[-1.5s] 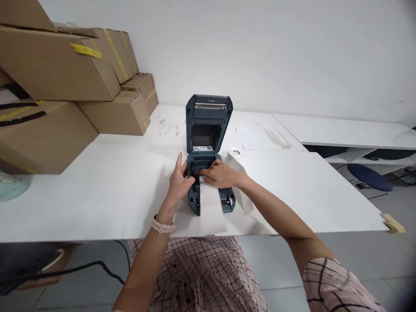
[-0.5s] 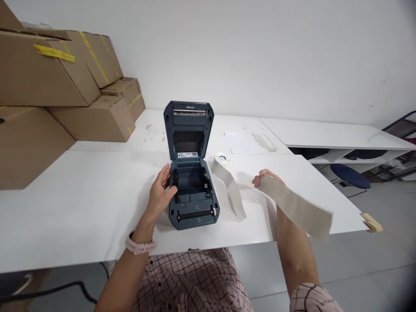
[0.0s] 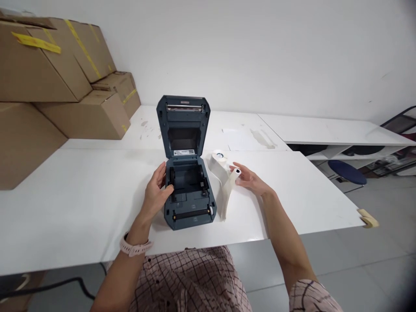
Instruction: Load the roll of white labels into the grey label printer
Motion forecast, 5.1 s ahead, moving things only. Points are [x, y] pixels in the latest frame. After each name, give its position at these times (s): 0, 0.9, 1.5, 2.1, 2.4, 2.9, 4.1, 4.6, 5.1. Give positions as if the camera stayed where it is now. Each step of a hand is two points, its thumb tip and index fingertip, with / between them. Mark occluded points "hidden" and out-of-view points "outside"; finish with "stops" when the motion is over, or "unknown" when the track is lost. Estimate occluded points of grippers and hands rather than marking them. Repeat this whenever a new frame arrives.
grey label printer: [187, 166] [187, 166] [187, 166] [187, 166] [187, 166] [187, 166] [189, 188] stops
large white label roll: [218, 161] [204, 160] [182, 178] [184, 181] [185, 179] [186, 181] hidden hidden hidden
left hand: [174, 184]/[166, 162] [173, 187]/[165, 162] [173, 187]/[166, 162] [173, 186]/[168, 163] [173, 186]/[168, 163] [178, 190]/[166, 171] [171, 203]/[160, 185] [176, 208]/[168, 187] [195, 245]/[192, 245]
right hand: [236, 181]/[233, 164] [202, 165]/[198, 152] [180, 192]/[172, 174] [179, 241]/[175, 205] [176, 243]/[175, 205] [178, 246]/[176, 207] [207, 195]/[213, 173] [207, 200]/[215, 179] [208, 199]/[213, 179]

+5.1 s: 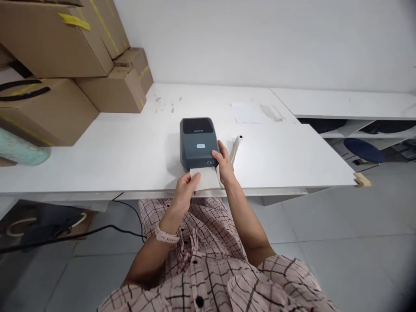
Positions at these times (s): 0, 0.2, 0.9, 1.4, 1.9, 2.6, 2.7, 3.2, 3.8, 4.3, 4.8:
grey label printer: [199, 144] [199, 144] [198, 142] [199, 140] [198, 127] [195, 122] stops
large white label roll: hidden hidden hidden hidden [197, 139] [195, 139] [196, 141] [228, 124] [221, 129] stops
small white paper roll: [239, 140] [239, 140] [239, 140] [239, 140] [239, 140] [239, 140] [239, 140] [239, 140] [239, 140] [245, 138] [200, 140]
left hand: [204, 173]/[201, 179] [204, 175]/[201, 181] [194, 165]/[178, 152] [193, 160]/[178, 146] [183, 134]/[179, 127] [185, 144]/[183, 133] stops
right hand: [214, 150]/[219, 139] [212, 152]/[206, 141] [208, 163]/[211, 150] [218, 159]/[222, 143] [209, 94]/[221, 68] [193, 141]/[188, 130] [194, 147]/[187, 133] [223, 128]/[218, 105] [235, 130]/[233, 116] [242, 134]/[234, 132] [197, 141]/[191, 135]

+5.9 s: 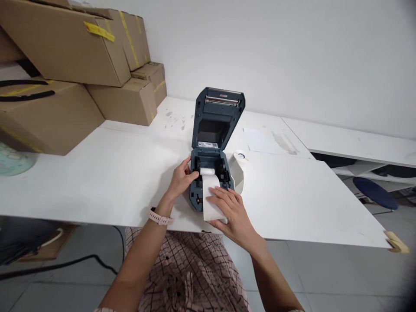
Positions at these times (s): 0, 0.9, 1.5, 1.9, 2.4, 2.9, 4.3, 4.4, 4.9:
grey label printer: [213, 154] [213, 154] [213, 154] [213, 154] [213, 154] [212, 152] [213, 176] stops
left hand: [197, 172]/[193, 156] [198, 171]/[192, 155] [198, 171]/[192, 155] [199, 171]/[192, 156] [204, 191]/[204, 177] [213, 213]/[219, 213] [208, 189]/[197, 171] [208, 190]/[197, 172] [215, 214]/[216, 231]
right hand: [205, 220]/[206, 200] [206, 218]/[206, 200] [205, 217]/[206, 200] [205, 217]/[207, 200] [220, 231]/[213, 197] [253, 87]/[232, 90] unknown

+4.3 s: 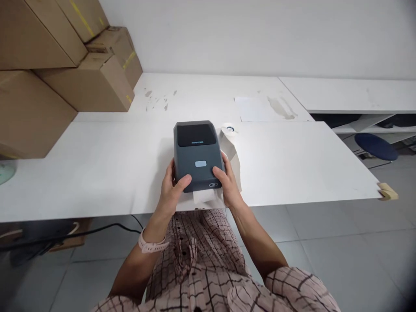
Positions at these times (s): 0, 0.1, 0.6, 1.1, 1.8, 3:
grey label printer: [198, 156] [198, 156] [198, 156] [197, 159] [199, 151] [196, 132]
left hand: [190, 171]/[181, 154] [190, 172]/[180, 155] [200, 194]/[205, 208] [203, 193]/[201, 208] [174, 161]/[169, 150] [181, 156]/[177, 132]

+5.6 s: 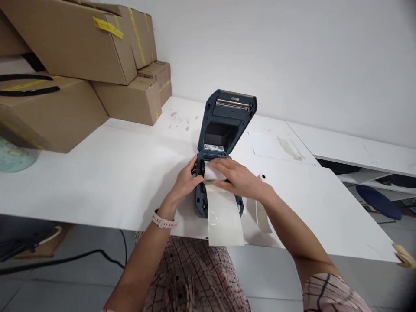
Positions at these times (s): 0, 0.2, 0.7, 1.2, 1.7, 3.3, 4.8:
grey label printer: [220, 158] [220, 158] [220, 158] [220, 158] [220, 158] [217, 181] [217, 180]
left hand: [202, 177]/[201, 153] [202, 176]/[200, 153] [202, 175]/[198, 153] [205, 174]/[200, 154] [211, 191]/[201, 169] [205, 193]/[196, 175] [215, 223]/[204, 235]
right hand: [212, 183]/[205, 166] [211, 219]/[203, 190] [204, 225]/[205, 191] [201, 231]/[205, 191] [201, 235]/[202, 191] [237, 193]/[238, 172] [226, 189]/[241, 166]

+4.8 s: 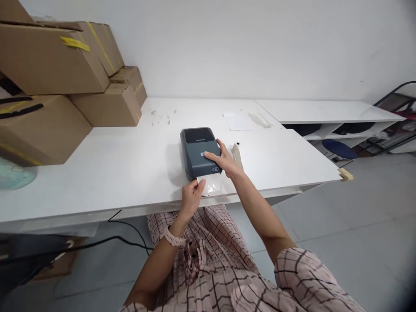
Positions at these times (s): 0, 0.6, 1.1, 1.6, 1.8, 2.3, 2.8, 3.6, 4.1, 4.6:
grey label printer: [201, 153] [202, 151] [201, 153] [201, 153] [201, 152] [203, 144] [198, 136] stops
large white label roll: hidden hidden hidden hidden hidden [199, 146] [199, 146] [196, 148] [224, 125] [223, 135]
left hand: [204, 180]/[199, 192] [186, 172]/[182, 161] [203, 171]/[182, 155] [196, 170]/[180, 156] [191, 168]/[180, 156] [180, 144]/[177, 131] [189, 152]/[180, 139] [187, 154]/[189, 145] [187, 154]/[187, 144] [187, 153]/[186, 143]
right hand: [205, 152]/[216, 138] [202, 153]/[210, 139] [203, 152]/[215, 139] [219, 150]/[217, 143] [222, 149]/[217, 143] [227, 123]/[218, 117] [200, 103]/[208, 90] [196, 157]/[181, 138] [223, 129]/[218, 107] [237, 138]/[234, 127]

